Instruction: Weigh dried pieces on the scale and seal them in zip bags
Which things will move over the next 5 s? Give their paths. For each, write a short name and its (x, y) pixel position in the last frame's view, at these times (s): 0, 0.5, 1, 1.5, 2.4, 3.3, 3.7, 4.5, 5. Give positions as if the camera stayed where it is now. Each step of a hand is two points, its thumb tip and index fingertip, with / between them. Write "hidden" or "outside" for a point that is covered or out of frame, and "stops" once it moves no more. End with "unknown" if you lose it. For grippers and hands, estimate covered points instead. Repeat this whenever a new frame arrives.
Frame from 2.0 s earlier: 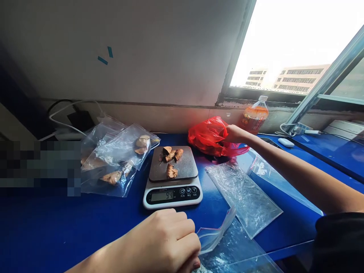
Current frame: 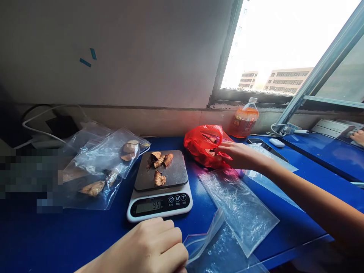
clear zip bag with red seal line: hidden hidden (217, 247) (200, 225) outside outside outside outside outside
red plastic bag: (208, 146) (211, 149) (211, 149) (215, 151) stops
small dark-skinned dried piece: hidden hidden (224, 147) (191, 240) (186, 220) (184, 237) (189, 228) (181, 232) (178, 252)
right hand: (223, 158)/(218, 159) (223, 149)/(223, 150) (224, 147)/(222, 150) (203, 252)/(190, 258) (181, 201)/(192, 224) (176, 222)/(187, 236) (183, 227)/(186, 214) (181, 226)/(185, 227) outside/(182, 262)

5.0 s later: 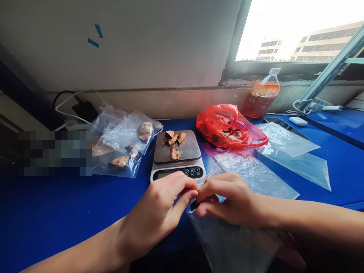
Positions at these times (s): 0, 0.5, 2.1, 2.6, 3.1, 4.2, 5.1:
clear zip bag with red seal line: (233, 235) (231, 222) hidden (229, 184) (235, 181) (244, 184) (244, 208)
red plastic bag: (226, 127) (226, 127) (220, 125) (219, 126) (219, 127) hidden (221, 133)
right hand: (196, 217)/(198, 212) (198, 219)/(200, 215) (225, 120)/(218, 117) unknown

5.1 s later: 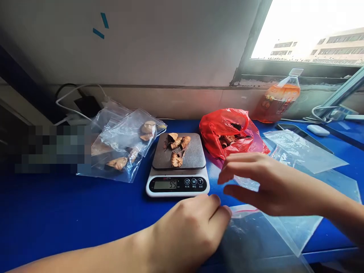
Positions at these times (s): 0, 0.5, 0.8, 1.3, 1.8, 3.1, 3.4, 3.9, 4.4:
clear zip bag with red seal line: (259, 239) (258, 252) (255, 252) (253, 254) (248, 248) (241, 254) (239, 258) (212, 250) (181, 170)
left hand: (217, 221)/(221, 223) (225, 241)/(225, 246) (217, 237)/(218, 242) (215, 231)/(212, 239) (207, 216)/(214, 227) (216, 240)/(216, 247) (218, 247)/(219, 259) (224, 253)/(227, 255) (143, 142)/(145, 140)
right hand: (223, 189)/(221, 191) (236, 227)/(232, 230) (241, 224)/(234, 229) (231, 211)/(230, 227) (236, 205)/(212, 209) (217, 216)/(198, 202) (221, 211)/(211, 211) (227, 245)/(211, 239) (233, 234)/(213, 204)

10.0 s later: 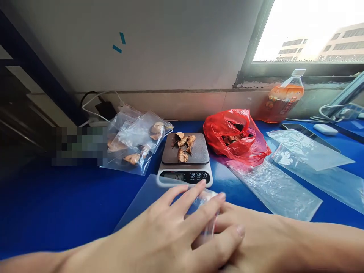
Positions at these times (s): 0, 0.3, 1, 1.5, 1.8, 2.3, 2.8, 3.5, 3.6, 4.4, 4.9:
clear zip bag with red seal line: (162, 206) (152, 212) (138, 174) (127, 147) (133, 150) (134, 149) (132, 151) (127, 148) (129, 146) (122, 154) (165, 171)
bunch of brown dried pieces: (184, 140) (184, 140) (184, 140) (184, 140) (184, 140) (184, 140) (184, 140) (184, 140) (181, 139) (176, 159) (172, 179)
left hand: (201, 262)/(231, 231) (182, 255)/(215, 212) unknown

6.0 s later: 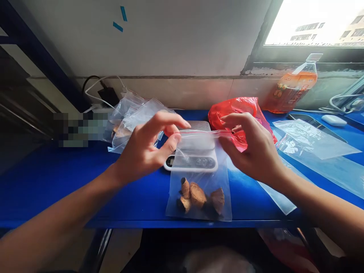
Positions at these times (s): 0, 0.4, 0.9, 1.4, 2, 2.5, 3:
clear zip bag with red seal line: (199, 176) (203, 212) (198, 210) (200, 214) (175, 175) (175, 192) hidden
bunch of brown dried pieces: (197, 197) (200, 219) (198, 220) (200, 227) (172, 195) (173, 209) hidden
left hand: (178, 140)/(187, 133) (196, 163)/(204, 161) (196, 158)/(198, 164) (198, 163)/(201, 170) (170, 132)/(175, 137) (181, 142)/(182, 149) unknown
right hand: (221, 140)/(219, 129) (207, 166)/(207, 169) (205, 165)/(204, 164) (208, 167)/(204, 170) (218, 151)/(217, 154) (213, 160)/(215, 168) (227, 141)/(225, 148)

